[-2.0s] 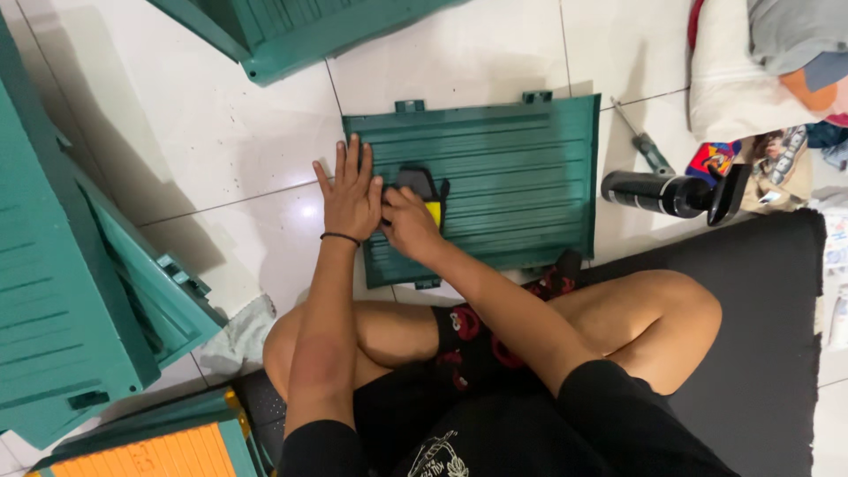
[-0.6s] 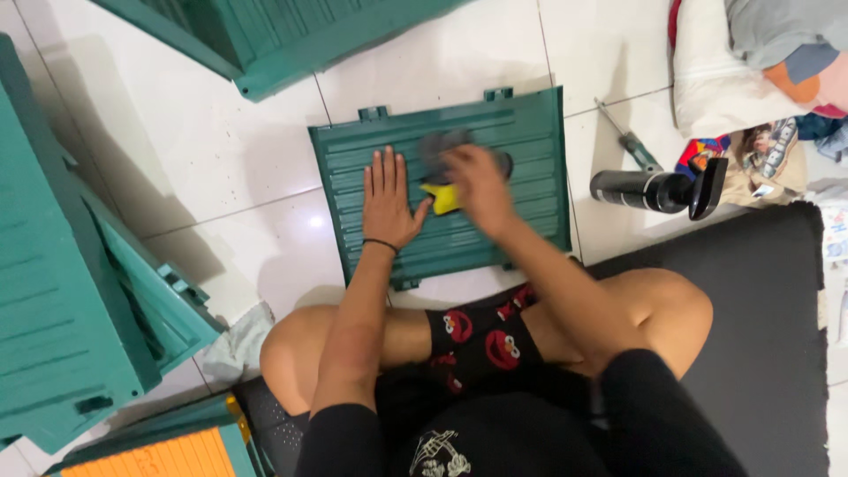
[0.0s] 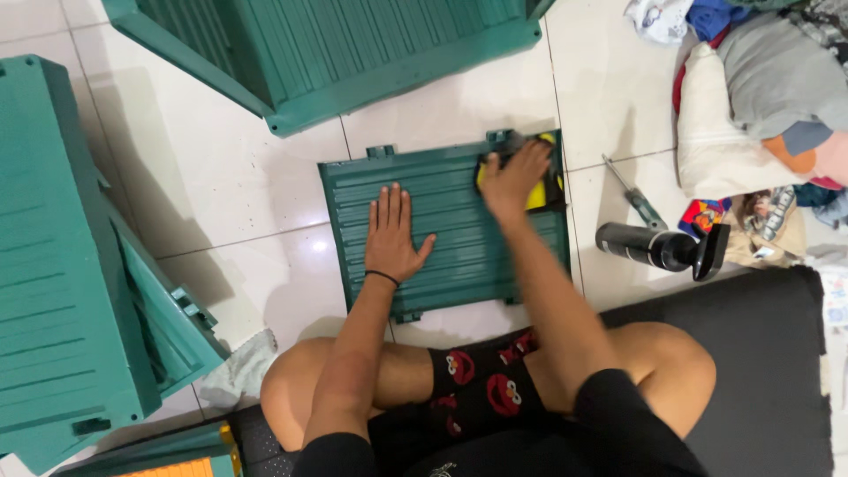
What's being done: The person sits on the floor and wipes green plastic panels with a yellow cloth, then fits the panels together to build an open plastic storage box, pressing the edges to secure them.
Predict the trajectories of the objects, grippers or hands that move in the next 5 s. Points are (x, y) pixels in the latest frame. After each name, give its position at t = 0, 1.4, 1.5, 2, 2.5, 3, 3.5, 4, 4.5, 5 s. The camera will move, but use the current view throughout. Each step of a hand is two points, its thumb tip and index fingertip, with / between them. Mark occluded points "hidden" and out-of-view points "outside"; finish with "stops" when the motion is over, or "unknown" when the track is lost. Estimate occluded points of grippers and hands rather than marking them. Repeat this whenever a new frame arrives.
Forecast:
green ribbed plastic panel: (445, 225) (427, 197) (426, 193) (413, 198) (426, 197) (461, 173) (493, 134) (499, 138) (527, 176) (410, 184)
yellow and grey cloth: (526, 176) (605, 314) (637, 336) (639, 344) (639, 344) (639, 344) (639, 344) (639, 344) (639, 344) (554, 277)
left hand: (435, 233)/(403, 187) (363, 229)/(303, 195) (334, 246)/(277, 223) (326, 252)/(273, 228) (313, 229)/(308, 233) (409, 298)/(413, 283) (401, 267)/(397, 256) (369, 292)/(348, 280) (385, 297)/(378, 288) (360, 274)/(356, 271)
right hand: (494, 142)/(537, 121) (571, 249)/(590, 217) (545, 241)/(564, 206) (517, 240)/(536, 222) (522, 226)/(534, 207) (505, 250)/(540, 201) (547, 243)/(587, 189) (559, 212)/(550, 199) (511, 237)/(505, 219) (544, 222)/(545, 214)

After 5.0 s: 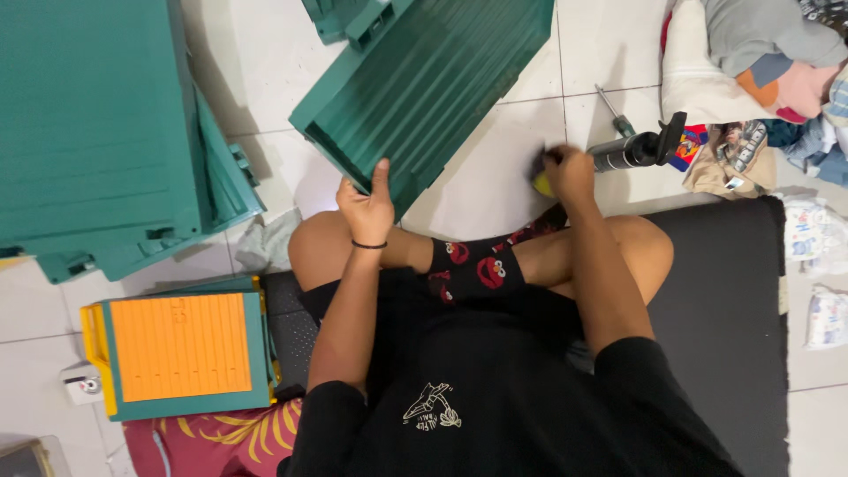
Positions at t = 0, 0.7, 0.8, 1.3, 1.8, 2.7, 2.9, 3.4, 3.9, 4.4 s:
green ribbed plastic panel: (431, 86) (433, 78) (429, 84) (432, 86) (417, 89) (428, 91) (450, 79) (464, 79) (469, 74) (477, 86)
yellow and grey cloth: (545, 175) (491, 111) (501, 126) (498, 107) (496, 91) (447, 154) (473, 141) (441, 175) (435, 177) (503, 161)
left hand: (382, 162)/(379, 161) (383, 167)/(380, 163) (383, 168)/(378, 164) (382, 162)/(375, 155) (376, 164)/(363, 160) (374, 162)/(360, 166) (389, 153)/(374, 152) (396, 149)/(382, 146) (401, 147)/(385, 147) (412, 155)/(396, 157)
right hand: (544, 154)/(546, 148) (504, 125)/(503, 116) (532, 119)/(533, 110) (491, 154)/(485, 144) (491, 144)/(480, 124) (461, 188)/(445, 173) (475, 173)/(463, 157) (466, 189)/(456, 175) (444, 208)/(437, 190) (541, 154)/(537, 148)

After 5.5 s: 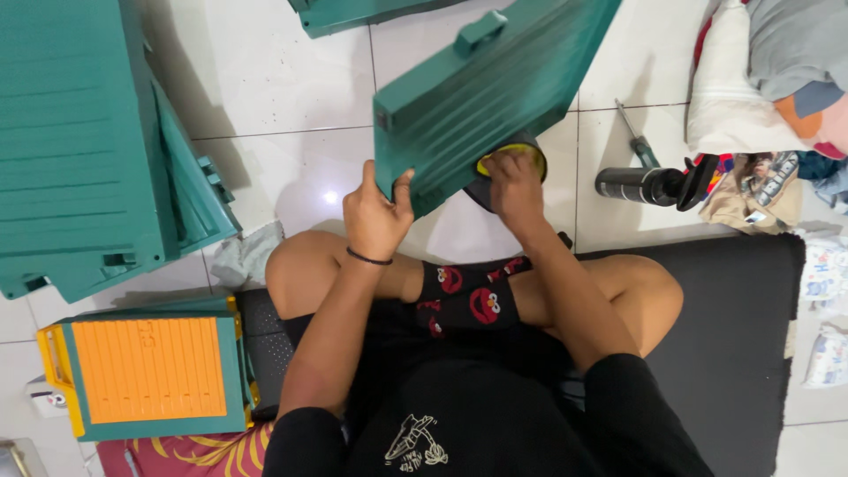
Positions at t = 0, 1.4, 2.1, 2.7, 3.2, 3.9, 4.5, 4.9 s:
green ribbed plastic panel: (488, 93) (488, 97) (486, 102) (489, 105) (500, 93) (516, 93) (498, 95) (493, 91)
yellow and grey cloth: (504, 168) (480, 186) (480, 186) (489, 192) (470, 197) (467, 202) (455, 205) (447, 213)
left hand: (406, 171)/(388, 172) (415, 168)/(393, 167) (413, 167)/(392, 169) (422, 174)/(400, 173) (426, 166)/(405, 165) (437, 167)/(417, 166) (425, 164)/(401, 160) (419, 161)/(396, 158)
right hand: (494, 183)/(481, 169) (478, 205)/(467, 179) (477, 210)/(466, 178) (481, 212)/(477, 201) (456, 217)/(464, 198) (445, 229)/(448, 209) (453, 224)/(446, 212) (441, 232)/(430, 222)

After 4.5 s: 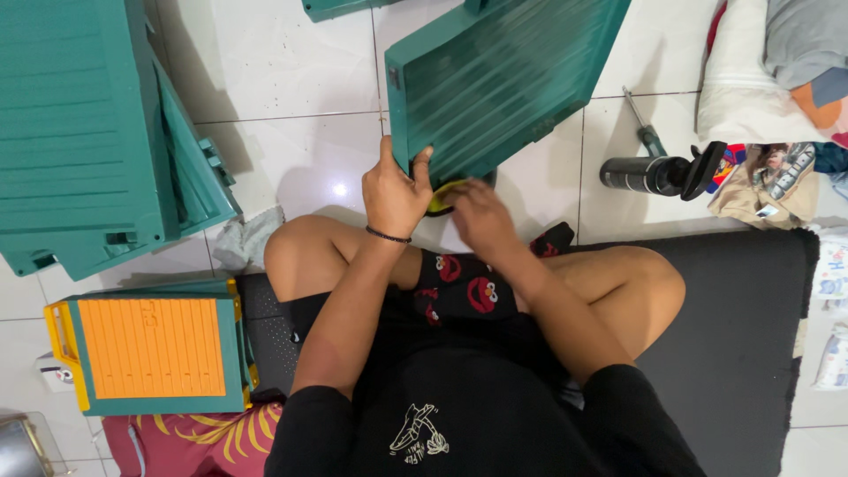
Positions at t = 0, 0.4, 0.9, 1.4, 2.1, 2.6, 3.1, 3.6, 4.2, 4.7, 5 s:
green ribbed plastic panel: (501, 80) (496, 75) (497, 74) (478, 87) (470, 79) (448, 100) (477, 122) (456, 119) (456, 119) (452, 117) (441, 116)
yellow and grey cloth: (457, 193) (449, 201) (450, 200) (491, 167) (505, 158) (499, 166) (509, 161) (488, 175) (518, 170) (514, 174) (517, 162)
left hand: (426, 150)/(402, 145) (420, 146)/(396, 143) (421, 140)/(397, 136) (407, 152)/(376, 143) (397, 154)/(370, 157) (379, 175)/(347, 172) (390, 192)/(364, 196) (382, 189)/(355, 192) (383, 186)/(354, 192) (377, 188)/(349, 194) (366, 186)/(335, 188)
right hand: (454, 213)/(448, 200) (442, 220)/(431, 210) (418, 241)/(411, 215) (511, 168)/(493, 156) (521, 154)/(508, 146) (500, 175)/(488, 161) (491, 179)/(475, 165) (490, 186)/(474, 175) (516, 168)/(500, 154) (520, 171)/(505, 159) (527, 157)/(520, 134)

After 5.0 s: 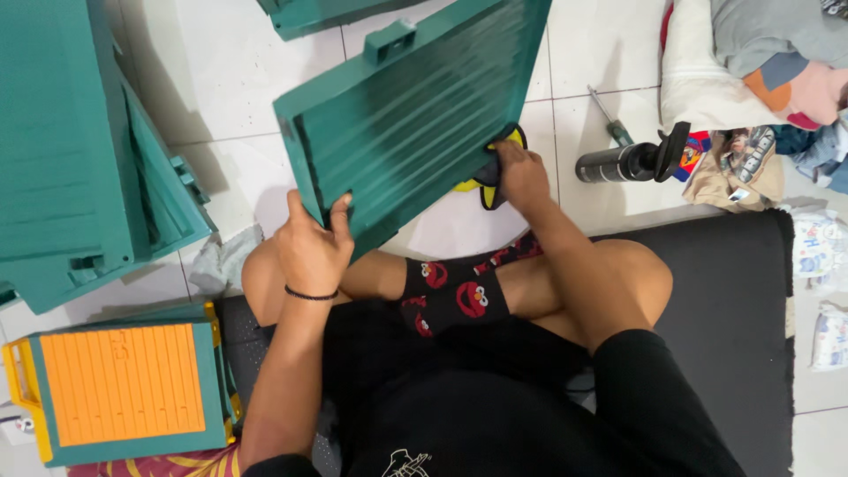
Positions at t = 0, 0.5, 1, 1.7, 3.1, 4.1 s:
green ribbed plastic panel: (413, 122) (411, 119) (408, 114) (385, 69) (644, 83) (589, 46)
yellow and grey cloth: (493, 167) (499, 164) (447, 223) (480, 218) stops
partly built green storage box: (325, 15) (325, 15) (325, 15) (325, 15) outside (337, 107)
left hand: (344, 196)/(312, 200) (346, 188)/(318, 198) (350, 157)/(322, 155) (254, 153)/(223, 130) outside (235, 184)/(217, 180)
right hand: (502, 163)/(494, 142) (494, 165)/(486, 153) (460, 226)/(453, 210) (603, 134)/(579, 115) (721, 229)/(728, 208) (692, 211)/(698, 189)

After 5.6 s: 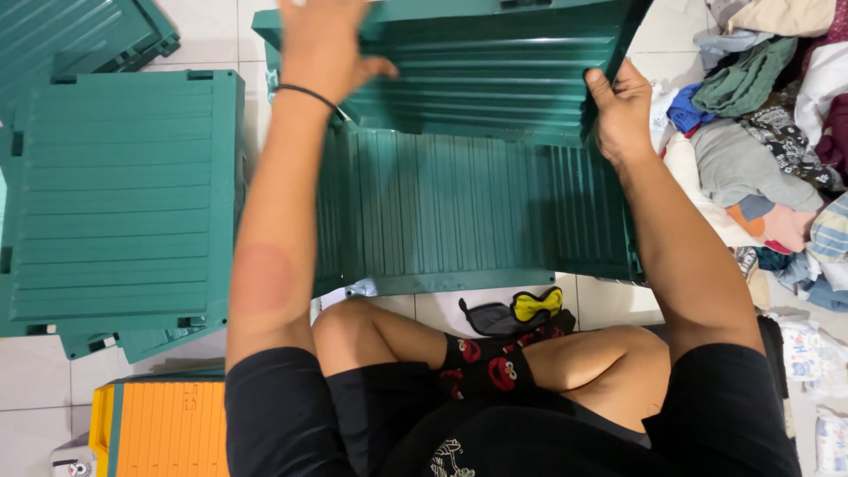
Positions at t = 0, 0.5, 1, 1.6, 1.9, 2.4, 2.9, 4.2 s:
green ribbed plastic panel: (484, 73) (463, 61) (462, 63) (465, 61) (471, 68) (456, 80) (473, 73) (473, 75)
left hand: (384, 60)/(367, 3) (402, 27)/(411, 6) (404, 27)/(416, 7) (419, 19)/(429, 13) (428, 21)/(439, 20) (426, 46)/(435, 41) (328, 73)/(288, 0) (330, 65)/(331, 28)
right hand: (589, 70)/(587, 58) (607, 96)/(635, 49) (635, 104)/(641, 58) (629, 103)/(638, 58) (629, 106)/(634, 63) (563, 104)/(589, 29) (567, 55)/(559, 39) (559, 45)/(550, 33)

